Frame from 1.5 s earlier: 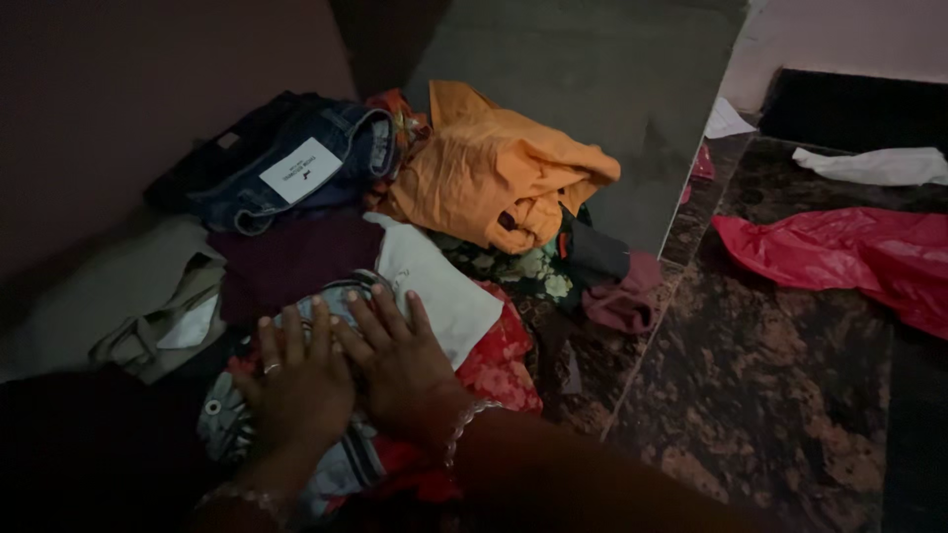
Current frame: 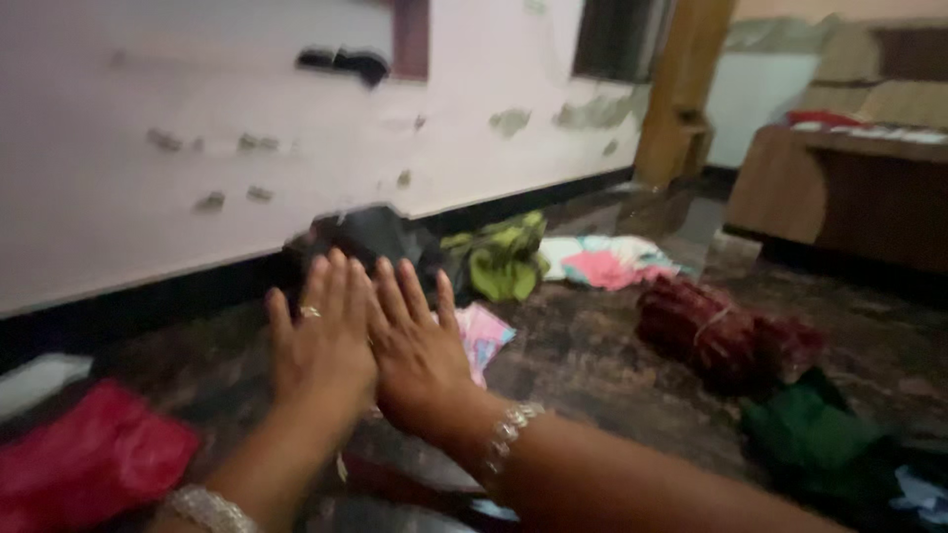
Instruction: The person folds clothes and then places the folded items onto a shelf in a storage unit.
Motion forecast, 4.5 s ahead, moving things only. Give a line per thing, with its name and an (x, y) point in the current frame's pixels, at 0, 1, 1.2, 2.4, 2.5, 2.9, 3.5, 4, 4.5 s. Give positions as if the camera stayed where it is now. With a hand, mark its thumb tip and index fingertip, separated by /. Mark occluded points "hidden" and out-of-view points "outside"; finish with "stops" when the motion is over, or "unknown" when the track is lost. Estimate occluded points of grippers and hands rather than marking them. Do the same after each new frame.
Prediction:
left hand: (359, 341)/(355, 262) (765, 304)/(778, 244) (822, 322)/(833, 264) outside outside outside outside outside outside/(939, 491)
right hand: (381, 355)/(370, 280) (783, 332)/(788, 266) (852, 340)/(856, 279) outside outside outside outside outside outside

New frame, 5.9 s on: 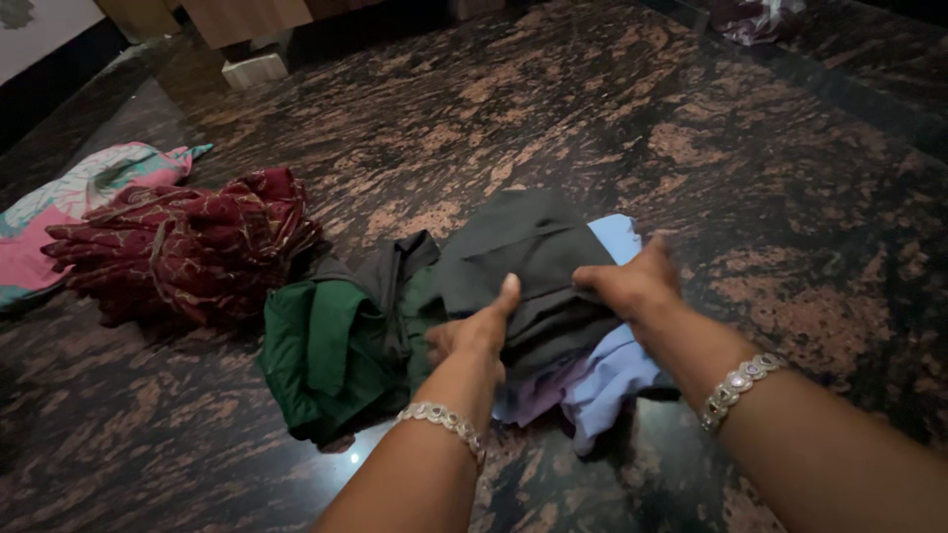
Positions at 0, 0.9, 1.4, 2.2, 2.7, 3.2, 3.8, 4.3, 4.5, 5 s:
stack of folded dark grey and light blue clothes: (533, 296) (533, 287) (472, 225) (275, 259) outside hidden hidden hidden hidden hidden
left hand: (516, 282)/(426, 346) (487, 257)/(525, 292) (374, 260)/(454, 251) (117, 273)/(192, 252) unknown
right hand: (580, 275)/(657, 239) (578, 263)/(560, 270) (555, 202)/(528, 209) (347, 228)/(316, 241) outside unknown

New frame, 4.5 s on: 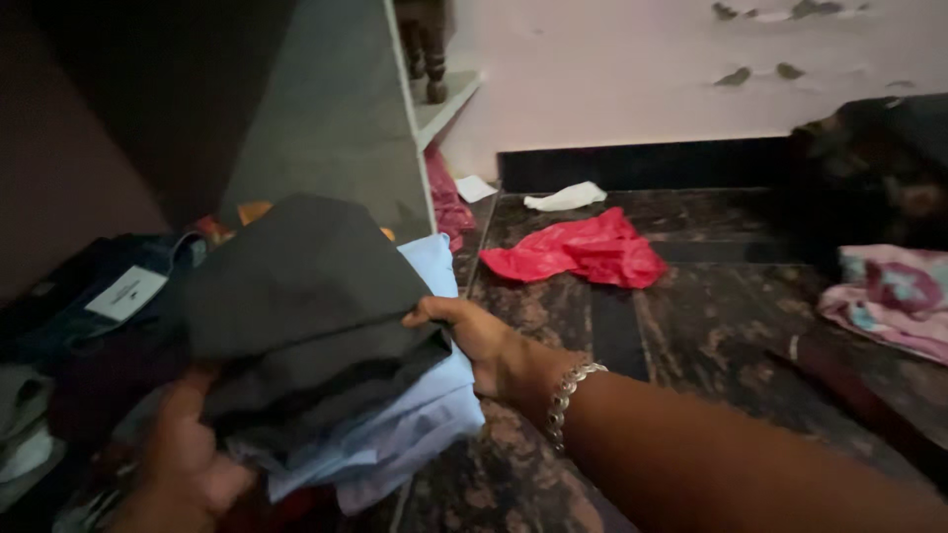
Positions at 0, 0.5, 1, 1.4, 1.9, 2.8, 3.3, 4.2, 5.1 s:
stack of folded dark grey and light blue clothes: (326, 338) (259, 412) (269, 447) (342, 386) (361, 364) (376, 403) (378, 405) (378, 405) hidden
left hand: (218, 351)/(268, 344) (149, 456)/(181, 432) (169, 509)/(201, 492) (246, 378)/(283, 383) (257, 333)/(224, 326) (384, 353)/(360, 312) (373, 363)/(361, 312) (428, 298)/(410, 251) outside
right hand: (413, 318)/(388, 321) (331, 371)/(308, 386) (360, 386)/(349, 398) (390, 371)/(362, 372) (395, 387)/(378, 390) (397, 349)/(425, 337) (377, 381)/(370, 324) (466, 343)/(456, 270) outside

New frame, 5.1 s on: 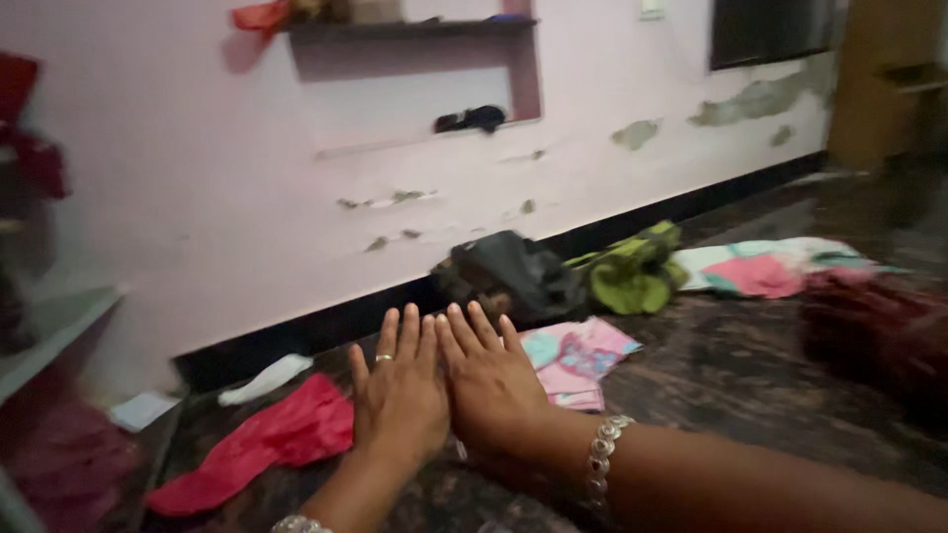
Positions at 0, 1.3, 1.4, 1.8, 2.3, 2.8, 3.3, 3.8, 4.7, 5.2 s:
left hand: (439, 366)/(430, 312) (838, 346)/(827, 299) (863, 354)/(851, 305) outside outside outside outside outside outside outside
right hand: (464, 406)/(442, 320) (863, 381)/(859, 304) (886, 394)/(888, 314) outside outside outside outside outside outside outside

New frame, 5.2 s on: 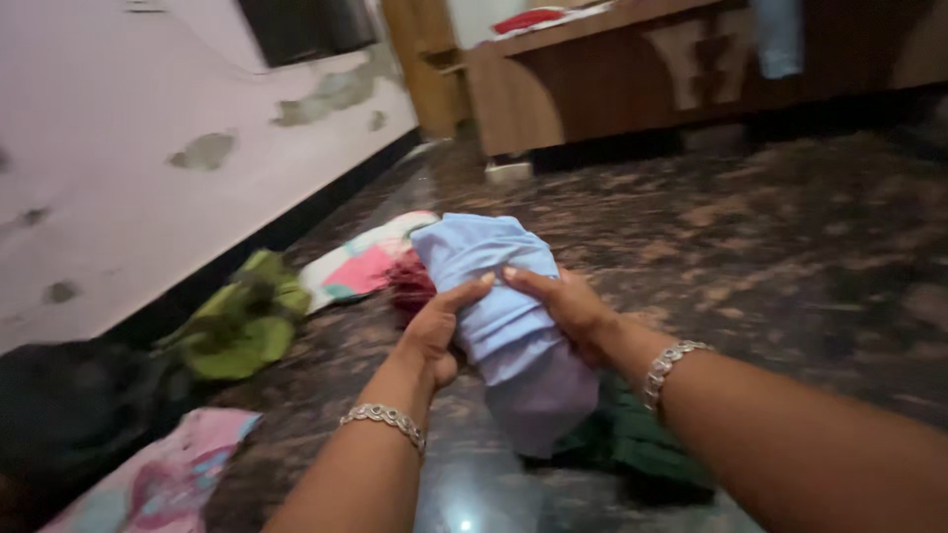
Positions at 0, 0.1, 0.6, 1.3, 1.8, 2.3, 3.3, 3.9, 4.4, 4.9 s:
folded light blue shirt: (504, 314) (435, 324) (134, 484) outside outside hidden hidden hidden hidden hidden
left hand: (492, 282)/(505, 279) (423, 279)/(441, 276) (72, 434)/(131, 403) outside unknown
right hand: (507, 272)/(498, 273) (444, 278)/(435, 277) (117, 422)/(113, 409) outside unknown

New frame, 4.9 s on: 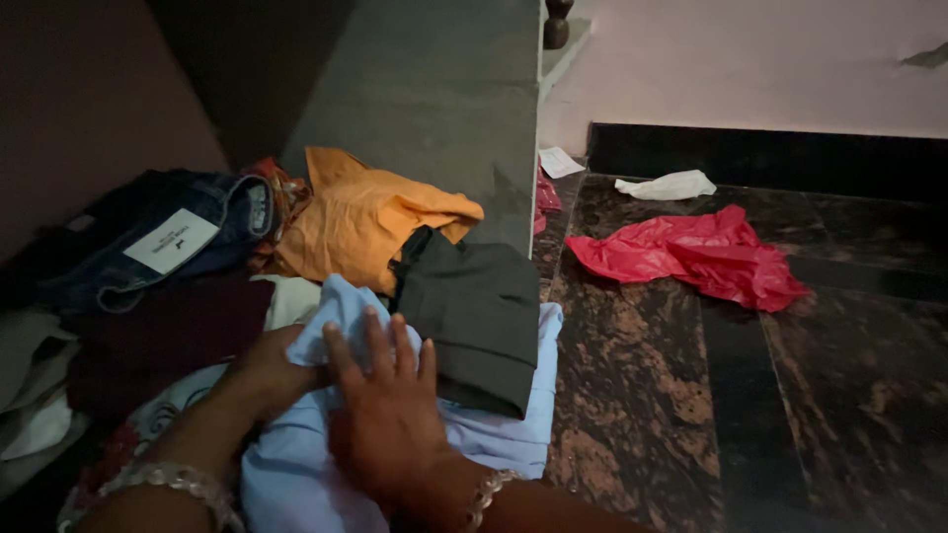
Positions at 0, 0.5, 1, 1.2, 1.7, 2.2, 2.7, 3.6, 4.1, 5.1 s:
folded light blue shirt: (326, 415) (362, 412) (362, 412) (362, 412) (362, 412) (362, 412) hidden hidden hidden hidden
left hand: (354, 357)/(342, 336) (361, 379)/(366, 322) (356, 404)/(357, 336) (358, 401)/(332, 327) (455, 272)/(432, 195) (744, 246)/(763, 157) outside unknown
right hand: (334, 419)/(333, 324) (364, 446)/(360, 374) (372, 477)/(362, 397) (388, 470)/(382, 369) (508, 345)/(507, 226) (783, 290)/(808, 178) outside unknown

